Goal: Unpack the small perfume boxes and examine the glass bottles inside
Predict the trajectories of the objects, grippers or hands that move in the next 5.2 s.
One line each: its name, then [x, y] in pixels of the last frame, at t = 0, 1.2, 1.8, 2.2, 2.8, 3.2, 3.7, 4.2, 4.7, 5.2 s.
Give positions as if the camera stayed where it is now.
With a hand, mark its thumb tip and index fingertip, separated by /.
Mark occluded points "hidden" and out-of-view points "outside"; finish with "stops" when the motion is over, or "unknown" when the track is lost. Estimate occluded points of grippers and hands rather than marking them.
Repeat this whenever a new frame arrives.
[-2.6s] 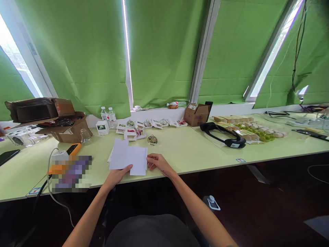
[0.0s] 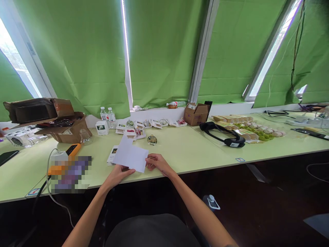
folded white paper leaflet: [131, 156] [131, 155] [132, 155] [135, 156] [139, 157] stops
left hand: [135, 169]/[136, 165] [135, 168]/[136, 164] [135, 167]/[136, 166] [134, 167]/[135, 163] [134, 167]/[133, 154] [134, 168]/[134, 154] stops

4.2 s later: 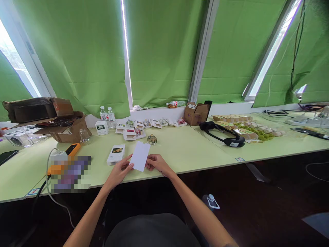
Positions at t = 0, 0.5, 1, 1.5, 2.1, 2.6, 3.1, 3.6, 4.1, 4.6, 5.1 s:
small white perfume box: [116, 154] [116, 154] [116, 154] [116, 154] [116, 154] [116, 154] [116, 152] [121, 156] [122, 155] [121, 157] [126, 163]
left hand: [133, 165]/[133, 154] [133, 164]/[133, 155] [133, 164]/[134, 156] [133, 166]/[133, 157] [134, 168]/[135, 157] [134, 167]/[134, 158] [127, 162]/[125, 154] [124, 163]/[123, 160] [119, 165]/[122, 157] [127, 165]/[127, 157] [135, 182]/[130, 166]
right hand: [146, 161]/[145, 163] [147, 158]/[145, 163] [147, 155]/[145, 163] [147, 157]/[146, 164] [147, 159]/[145, 163] [146, 160]/[145, 161] [146, 159]/[145, 161] [146, 159]/[145, 162] [146, 159]/[145, 162] [147, 158]/[146, 162] [150, 154]/[148, 159]

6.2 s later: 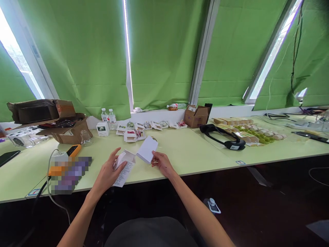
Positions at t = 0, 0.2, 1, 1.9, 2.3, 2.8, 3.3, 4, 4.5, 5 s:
small white perfume box: [123, 169] [122, 170] [130, 184] [132, 175] [129, 168] [127, 163] [130, 164] [137, 175] [138, 181] [140, 182]
left hand: [125, 163]/[121, 150] [123, 160]/[117, 150] [134, 169]/[136, 163] [130, 163]/[131, 159] [124, 160]/[123, 156] [120, 158]/[116, 157] [124, 160]/[118, 156] [133, 165]/[130, 160] [136, 169]/[135, 164] [138, 171]/[137, 166]

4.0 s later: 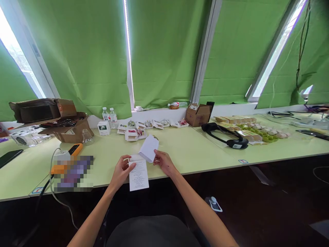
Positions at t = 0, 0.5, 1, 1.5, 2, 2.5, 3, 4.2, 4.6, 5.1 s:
folded white paper leaflet: [149, 149] [147, 149] [147, 149] [144, 152] [144, 151] [144, 152] stops
small white perfume box: [138, 174] [140, 180] [142, 181] [141, 184] [139, 180] stops
left hand: [135, 164]/[132, 159] [138, 168]/[136, 162] [139, 170]/[138, 165] [140, 171]/[140, 166] [138, 167]/[135, 162] [138, 168]/[133, 163] stops
right hand: [155, 151]/[153, 156] [154, 152]/[152, 157] [153, 154]/[150, 154] [151, 157]/[148, 154] stops

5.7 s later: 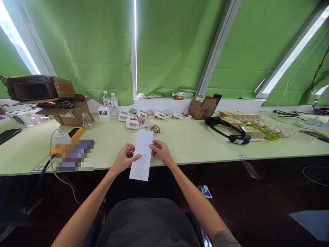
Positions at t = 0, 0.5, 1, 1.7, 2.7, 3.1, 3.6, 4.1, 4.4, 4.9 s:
right hand: [151, 146]/[149, 143] [151, 146]/[152, 137] [151, 146]/[151, 138] [151, 147]/[150, 139] [151, 146]/[150, 142] [151, 146]/[150, 144] [151, 146]/[150, 147] [151, 146]/[150, 148] stops

